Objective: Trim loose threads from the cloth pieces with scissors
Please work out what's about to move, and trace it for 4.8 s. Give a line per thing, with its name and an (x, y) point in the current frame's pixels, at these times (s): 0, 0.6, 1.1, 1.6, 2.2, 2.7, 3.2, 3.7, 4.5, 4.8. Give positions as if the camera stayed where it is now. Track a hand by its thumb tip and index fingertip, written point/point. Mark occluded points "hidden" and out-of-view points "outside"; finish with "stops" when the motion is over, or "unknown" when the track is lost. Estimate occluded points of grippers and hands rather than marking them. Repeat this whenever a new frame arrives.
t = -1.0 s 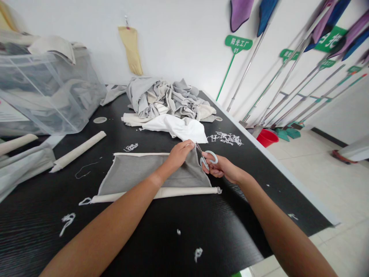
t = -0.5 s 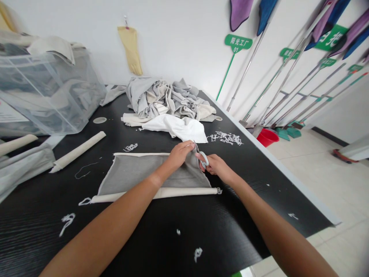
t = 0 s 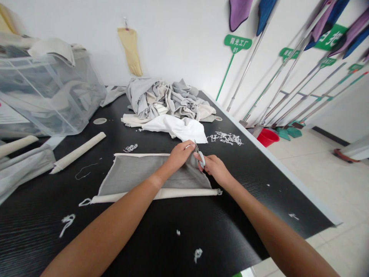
scissors with pale gray handles: (199, 155) (198, 153) (209, 148) (212, 146) (207, 149) (207, 147) (203, 151) (198, 157) stops
left hand: (195, 145)/(195, 151) (195, 145)/(195, 151) (193, 144)/(189, 151) (194, 150)/(194, 148) (198, 151)/(200, 151) (198, 151)/(199, 152) (191, 143)/(192, 145) stops
right hand: (198, 155)/(202, 171) (196, 156)/(203, 170) (205, 145)/(208, 163) (206, 148)/(205, 154) (201, 152)/(200, 154) (202, 151)/(202, 154) (201, 155)/(206, 162) (196, 158)/(205, 166) (195, 157)/(204, 168) (195, 158)/(203, 170)

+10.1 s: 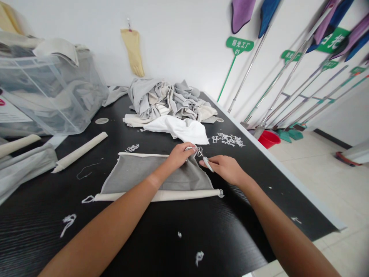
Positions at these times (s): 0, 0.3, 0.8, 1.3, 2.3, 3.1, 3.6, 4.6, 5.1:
scissors with pale gray handles: (206, 161) (205, 162) (205, 162) (205, 161) (205, 162) (206, 161) (205, 160) (213, 148) (217, 146)
left hand: (196, 149)/(197, 152) (197, 151)/(197, 154) (197, 152)/(197, 154) (198, 152)/(198, 154) (197, 151)/(197, 154) (198, 152)/(198, 155) (198, 152)/(198, 155) (190, 152)/(194, 151) (179, 187)/(182, 178)
right hand: (203, 160)/(213, 172) (203, 162)/(214, 172) (203, 163)/(216, 172) (203, 162)/(214, 171) (202, 162)/(211, 172) (204, 162)/(215, 172) (202, 161)/(213, 172) (210, 152)/(210, 156) (215, 150)/(213, 151)

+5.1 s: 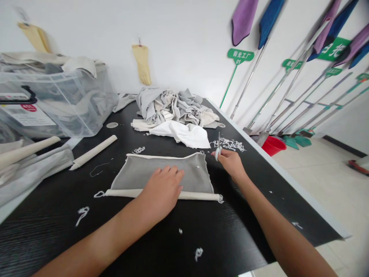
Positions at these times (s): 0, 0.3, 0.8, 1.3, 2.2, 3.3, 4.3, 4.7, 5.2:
scissors with pale gray handles: (218, 149) (219, 147) (212, 150) (177, 177) (177, 179) (179, 159) (165, 148) (165, 144) (167, 143)
gray cloth piece with curled cream edges: (163, 175) (170, 178) (166, 179) (156, 179) (157, 179) (161, 180) (156, 187) (155, 188) (150, 187)
left hand: (180, 186)/(183, 179) (113, 192)/(119, 183) (93, 203)/(100, 203) (93, 204)/(99, 204) (95, 203)/(104, 194) (131, 207)/(138, 201) (157, 227)/(159, 226) (149, 239)/(156, 239) (87, 241)/(95, 241)
right hand: (215, 153)/(213, 154) (214, 152)/(214, 153) (206, 157)/(206, 155) (168, 189)/(175, 192) (169, 188)/(171, 182) (169, 169)/(169, 168) (160, 155)/(161, 157) (160, 150)/(160, 152) (160, 149)/(161, 151)

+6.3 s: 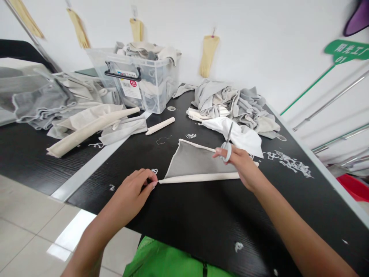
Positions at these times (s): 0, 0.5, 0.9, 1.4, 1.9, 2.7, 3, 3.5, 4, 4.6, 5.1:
scissors with pale gray handles: (227, 145) (176, 197) (168, 201) (167, 200) (200, 147) (212, 136) (210, 135) (227, 146) (251, 143) (246, 149) (248, 147)
gray cloth piece with curled cream edges: (203, 163) (205, 164) (204, 163) (202, 163) (204, 165) (200, 163) (201, 164) (201, 165) (209, 167) stops
left hand: (155, 182)/(156, 184) (155, 179)/(156, 182) (154, 177)/(156, 180) (153, 178)/(156, 181) (164, 173)/(167, 173) (207, 184)/(211, 179) (212, 187)/(219, 187) (212, 189)/(221, 188) (212, 189)/(220, 191) (213, 192)/(221, 194) (234, 199)/(230, 194)
right hand: (218, 149)/(215, 155) (172, 197)/(180, 228) (166, 198)/(168, 235) (163, 196)/(165, 232) (194, 151)/(197, 159) (208, 135)/(204, 143) (208, 135)/(204, 143) (223, 144)/(219, 154) (246, 141)/(239, 147) (243, 148)/(235, 156) (245, 145)/(237, 152)

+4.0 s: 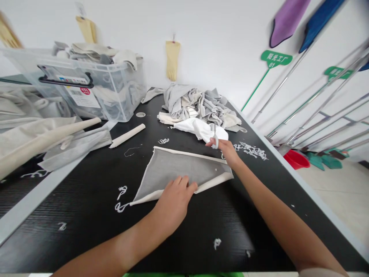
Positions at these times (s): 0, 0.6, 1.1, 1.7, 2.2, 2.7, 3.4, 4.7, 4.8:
scissors with pale gray handles: (216, 140) (213, 146) (215, 144) (217, 143) (217, 144) (217, 144) (220, 141) (165, 207) (160, 214)
gray cloth piece with curled cream edges: (182, 171) (182, 172) (184, 172) (186, 177) (190, 177) (192, 177) (194, 179) (188, 180) (190, 177)
left hand: (186, 193)/(195, 192) (187, 196)/(196, 195) (207, 198)/(204, 192) (232, 205)/(236, 201) (236, 223)/(239, 219) (219, 215)/(221, 207) (139, 192)/(141, 183) (136, 184)/(141, 182) (139, 188)/(144, 189)
right hand: (211, 139)/(207, 145) (210, 146)/(206, 154) (212, 143)/(207, 150) (216, 142)/(210, 151) (215, 143)/(210, 152) (214, 143)/(209, 151) (218, 140)/(212, 149) (156, 218)/(161, 228) (154, 233)/(161, 238)

